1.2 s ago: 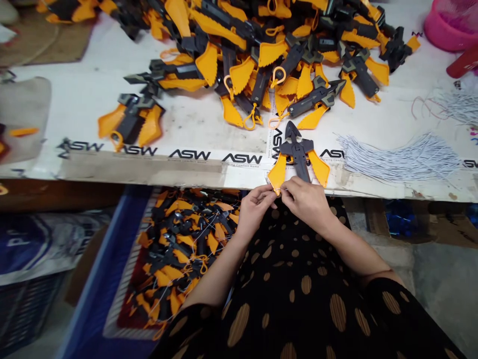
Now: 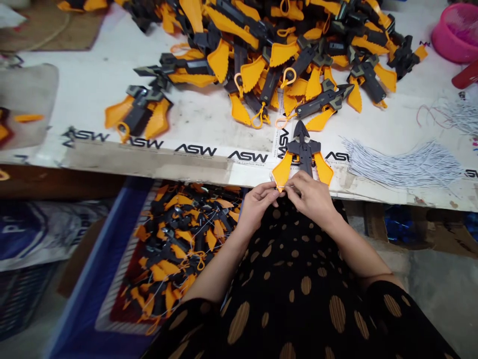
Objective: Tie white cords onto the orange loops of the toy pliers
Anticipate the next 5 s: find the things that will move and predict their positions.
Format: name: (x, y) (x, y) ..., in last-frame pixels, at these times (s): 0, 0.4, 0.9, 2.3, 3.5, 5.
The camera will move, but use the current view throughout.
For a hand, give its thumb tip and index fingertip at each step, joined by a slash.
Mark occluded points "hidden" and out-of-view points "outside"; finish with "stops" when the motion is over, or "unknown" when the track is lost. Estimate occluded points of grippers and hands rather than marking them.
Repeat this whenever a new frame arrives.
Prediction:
white cord: (281, 190) (279, 189) (259, 189) (281, 205) (287, 203) (280, 210)
left hand: (280, 192)/(278, 185) (280, 192)/(278, 185) (246, 191)/(246, 199) (282, 205)/(277, 209) (281, 207)/(286, 207) (267, 213)/(266, 214)
right hand: (286, 187)/(285, 189) (283, 187)/(281, 189) (284, 189)/(281, 183) (283, 207)/(280, 210) (286, 207)/(287, 210) (293, 213)/(289, 211)

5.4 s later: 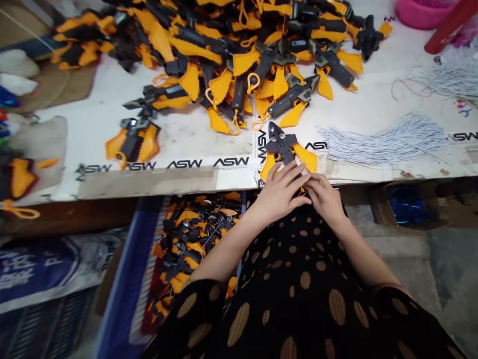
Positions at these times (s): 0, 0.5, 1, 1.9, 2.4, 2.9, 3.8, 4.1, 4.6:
black and orange toy pliers: (285, 152) (267, 157) stops
white cord: (305, 186) (304, 186) (282, 199) (290, 197) (301, 179) (301, 176) (302, 173) (306, 171) (310, 182)
left hand: (307, 201)/(306, 178) (286, 187)/(291, 175) (290, 178)/(291, 177) (288, 175)/(290, 175) (294, 176)/(291, 179) (295, 173)/(292, 177) (302, 172)/(299, 175) (299, 165)/(304, 156) (299, 180)/(305, 171)
right hand: (308, 188)/(301, 184) (324, 189)/(317, 186) (282, 215)/(270, 212) (302, 204)/(291, 201) (310, 185)/(301, 179) (307, 179)/(301, 172) (306, 178)/(301, 171) (316, 170)/(313, 172) (320, 183)/(319, 181)

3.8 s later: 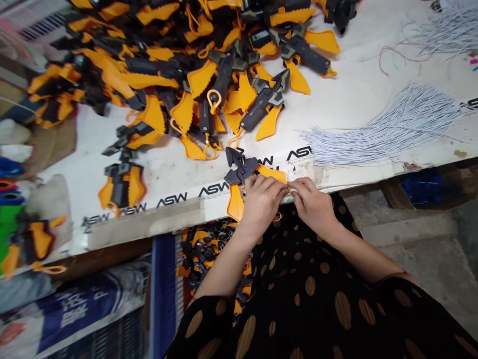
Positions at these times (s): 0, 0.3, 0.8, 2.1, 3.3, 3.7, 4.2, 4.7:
black and orange toy pliers: (246, 176) (245, 175) (241, 181) (237, 190) (237, 190) (237, 190) (239, 187) (244, 183)
white cord: (289, 187) (291, 187) (295, 202) (264, 237) (264, 233) (262, 238) (262, 224) (268, 221)
left hand: (288, 187)/(286, 189) (281, 182)/(286, 169) (282, 202)/(288, 189) (260, 249)/(266, 249) (258, 244)/(261, 244) (257, 249)/(254, 251) (260, 241)/(263, 241) (258, 220)/(259, 212)
right hand: (294, 192)/(287, 184) (302, 184)/(299, 185) (305, 202)/(306, 197) (263, 249)/(264, 251) (264, 243)/(268, 243) (260, 249)/(268, 246) (263, 240)/(269, 242) (287, 220)/(283, 212)

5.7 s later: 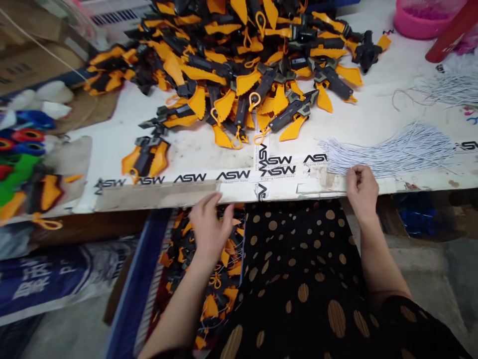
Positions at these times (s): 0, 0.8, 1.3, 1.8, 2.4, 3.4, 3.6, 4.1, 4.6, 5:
black and orange toy pliers: (267, 78) (275, 138) (278, 174) (277, 174) (276, 173) (275, 171) (275, 171) (276, 169) stops
white cord: (356, 172) (334, 175) (292, 208) (297, 211) (296, 207) (252, 215) (251, 214) (257, 202) (259, 203) (244, 210)
left hand: (230, 207)/(221, 193) (267, 163)/(267, 169) (275, 209)/(276, 215) (280, 220)/(281, 215) (276, 210)/(278, 213) (246, 214)/(252, 219) (248, 213)/(252, 219) (256, 205)/(258, 201) (259, 205)/(262, 205) (228, 212)/(231, 216)
right hand: (349, 171)/(349, 171) (342, 179)/(338, 178) (290, 212)/(284, 212) (286, 216)/(282, 215) (284, 213)/(280, 212) (253, 219)/(249, 217) (254, 214)/(252, 215) (258, 202)/(264, 203) (258, 204)/(262, 203) (269, 207)/(264, 199)

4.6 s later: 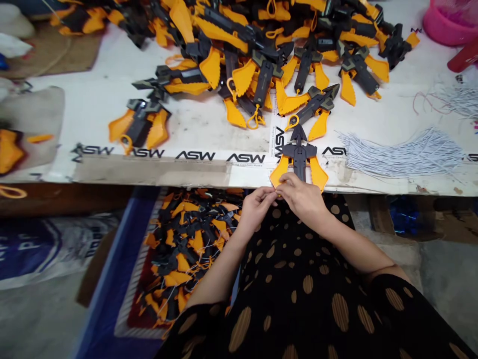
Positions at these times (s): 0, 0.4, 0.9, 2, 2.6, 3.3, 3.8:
white cord: (276, 190) (262, 196) (274, 201) (286, 210) (286, 210) (280, 205) (279, 204)
left hand: (278, 193)/(277, 193) (247, 196)/(247, 200) (269, 204)/(273, 204) (285, 209)/(282, 210) (283, 209)/(282, 215) (278, 208)/(278, 209) (278, 204)/(273, 205)
right hand: (277, 191)/(278, 191) (288, 195)/(282, 187) (275, 205)/(274, 202) (284, 211)/(285, 213) (289, 213)/(289, 216) (282, 206)/(285, 211) (282, 205)/(287, 203)

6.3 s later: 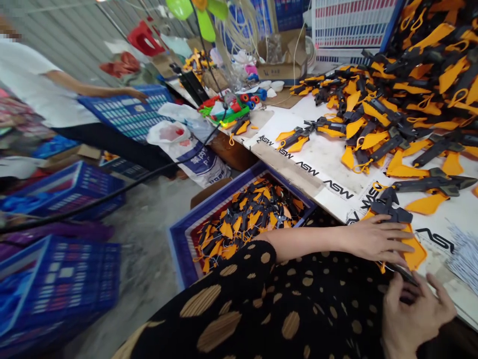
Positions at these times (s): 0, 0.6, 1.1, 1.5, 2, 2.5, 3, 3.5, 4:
white cord: (382, 264) (384, 267) (378, 264) (421, 286) (382, 268) (368, 268) (400, 271) (408, 270) (436, 296)
left hand: (399, 263)/(411, 249) (400, 263)/(411, 248) (399, 261)/(407, 251) (397, 258)/(407, 254) (412, 269)/(407, 269) (401, 258)/(398, 257) (407, 263)/(402, 263) (410, 268)/(403, 268) (420, 254)/(429, 250)

